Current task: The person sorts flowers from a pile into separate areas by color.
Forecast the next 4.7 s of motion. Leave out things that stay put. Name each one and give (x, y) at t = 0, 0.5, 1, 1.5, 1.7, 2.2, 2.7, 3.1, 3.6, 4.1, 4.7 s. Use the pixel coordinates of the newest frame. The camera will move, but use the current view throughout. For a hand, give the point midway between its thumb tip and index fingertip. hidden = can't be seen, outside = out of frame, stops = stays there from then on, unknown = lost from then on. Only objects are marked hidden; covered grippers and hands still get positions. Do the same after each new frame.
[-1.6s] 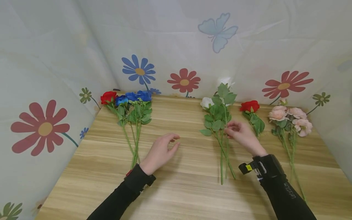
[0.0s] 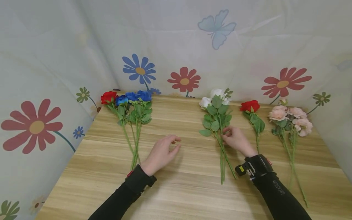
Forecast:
leafy blue rose: (141, 119) (141, 119) (141, 119) (141, 119) (141, 119) (141, 119) (141, 119) (141, 119) (145, 119) (148, 117) (161, 112)
left hand: (184, 142) (181, 141) (169, 135) (149, 134) (143, 137) (141, 138) (142, 140) (140, 140) (147, 134) (153, 133) (165, 135)
right hand: (224, 133) (224, 132) (208, 126) (186, 127) (178, 129) (170, 134) (168, 136) (167, 137) (169, 137) (171, 136) (184, 134)

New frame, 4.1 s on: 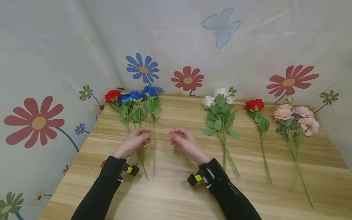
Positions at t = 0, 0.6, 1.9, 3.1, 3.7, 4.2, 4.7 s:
leafy blue rose: (151, 116) (164, 110) (184, 120) stops
left hand: (156, 132) (168, 133) (186, 142) (182, 143) (180, 142) (179, 141) (163, 140)
right hand: (174, 134) (186, 133) (212, 132) (211, 132) (210, 133) (207, 133) (194, 134)

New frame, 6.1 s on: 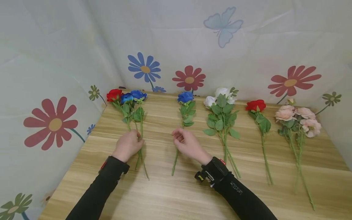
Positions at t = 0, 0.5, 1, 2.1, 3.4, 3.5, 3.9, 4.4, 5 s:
blue rose with few leaves: (141, 119) (143, 119) (144, 119) (145, 120) (170, 116) (171, 118) (177, 121) stops
left hand: (146, 138) (146, 141) (147, 140) (150, 137) (175, 135) (177, 136) (182, 140) (183, 142) (183, 146)
right hand: (176, 137) (177, 138) (176, 139) (180, 139) (204, 136) stops

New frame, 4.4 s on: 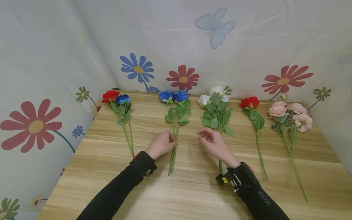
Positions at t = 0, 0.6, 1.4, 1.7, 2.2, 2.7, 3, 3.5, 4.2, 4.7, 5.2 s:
left hand: (178, 142) (178, 145) (180, 144) (179, 143) (177, 140) (162, 137) (151, 136) (132, 133) (129, 139) (129, 141) (125, 137)
right hand: (200, 135) (201, 134) (217, 133) (216, 134) (208, 134) (193, 134) (182, 134) (167, 135) (161, 137) (161, 139) (155, 139)

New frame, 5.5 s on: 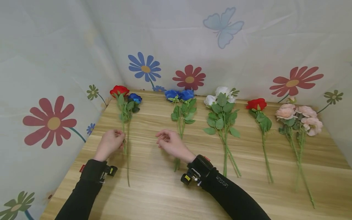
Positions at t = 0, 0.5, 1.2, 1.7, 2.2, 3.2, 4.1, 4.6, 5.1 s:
red rose: (123, 114) (121, 105) (145, 100) (163, 101) (171, 102) (185, 106) (228, 110) (241, 114) (236, 122)
left hand: (128, 133) (129, 128) (151, 128) (167, 132) (175, 135) (180, 134) stops
right hand: (161, 138) (166, 137) (176, 132) (178, 127) (178, 124) (188, 128) (226, 133) (237, 136) (236, 143)

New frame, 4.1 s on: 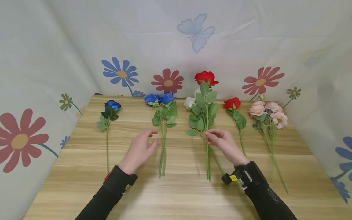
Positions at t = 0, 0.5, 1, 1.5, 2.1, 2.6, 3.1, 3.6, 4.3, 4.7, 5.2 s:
red rose: (207, 111) (219, 114) (215, 122) (227, 118) (231, 127) (230, 128) (238, 127) stops
left hand: (161, 135) (162, 135) (162, 136) (162, 136) (161, 137) (160, 138) (160, 137) (159, 137) (152, 137) (147, 137) (143, 136)
right hand: (207, 133) (217, 135) (216, 142) (229, 136) (241, 146) (242, 142) (244, 143) (245, 145) (237, 138) (220, 132) (203, 128)

